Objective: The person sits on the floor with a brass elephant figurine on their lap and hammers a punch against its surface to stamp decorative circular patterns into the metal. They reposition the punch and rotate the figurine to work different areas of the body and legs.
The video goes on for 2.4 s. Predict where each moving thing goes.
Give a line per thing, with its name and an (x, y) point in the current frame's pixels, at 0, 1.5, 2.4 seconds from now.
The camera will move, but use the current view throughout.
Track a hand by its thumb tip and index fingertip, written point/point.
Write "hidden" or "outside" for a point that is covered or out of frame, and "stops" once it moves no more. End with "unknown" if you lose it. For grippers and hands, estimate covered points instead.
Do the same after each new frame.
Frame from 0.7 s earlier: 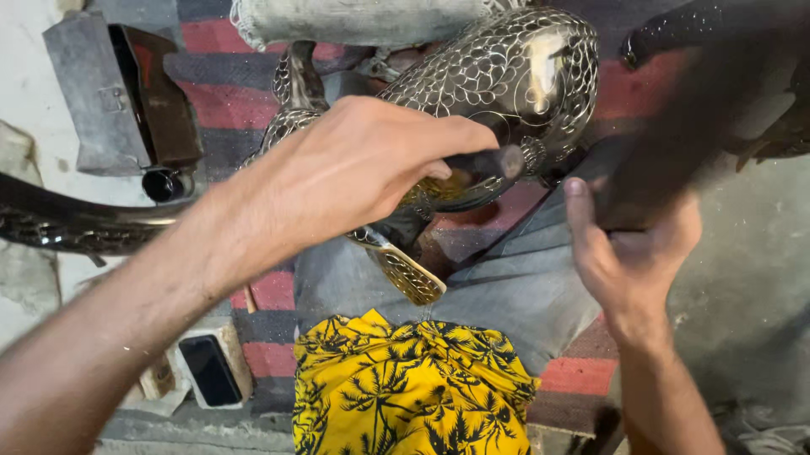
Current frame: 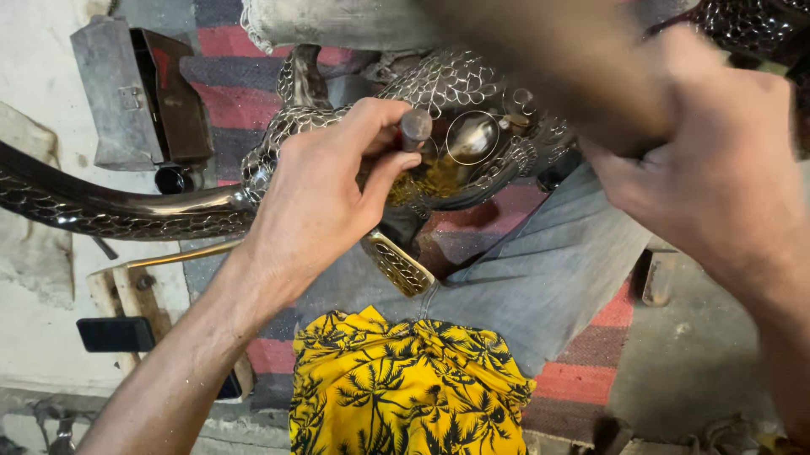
steel punch: (415, 131) (412, 130) (475, 169)
dark wooden mallet club: (557, 63) (570, 44) (752, 138)
left hand: (413, 158)/(408, 114) (418, 157)/(412, 123) (439, 179)/(465, 158)
right hand: (587, 130)/(620, 77) (593, 119)/(634, 62) (598, 192)/(621, 198)

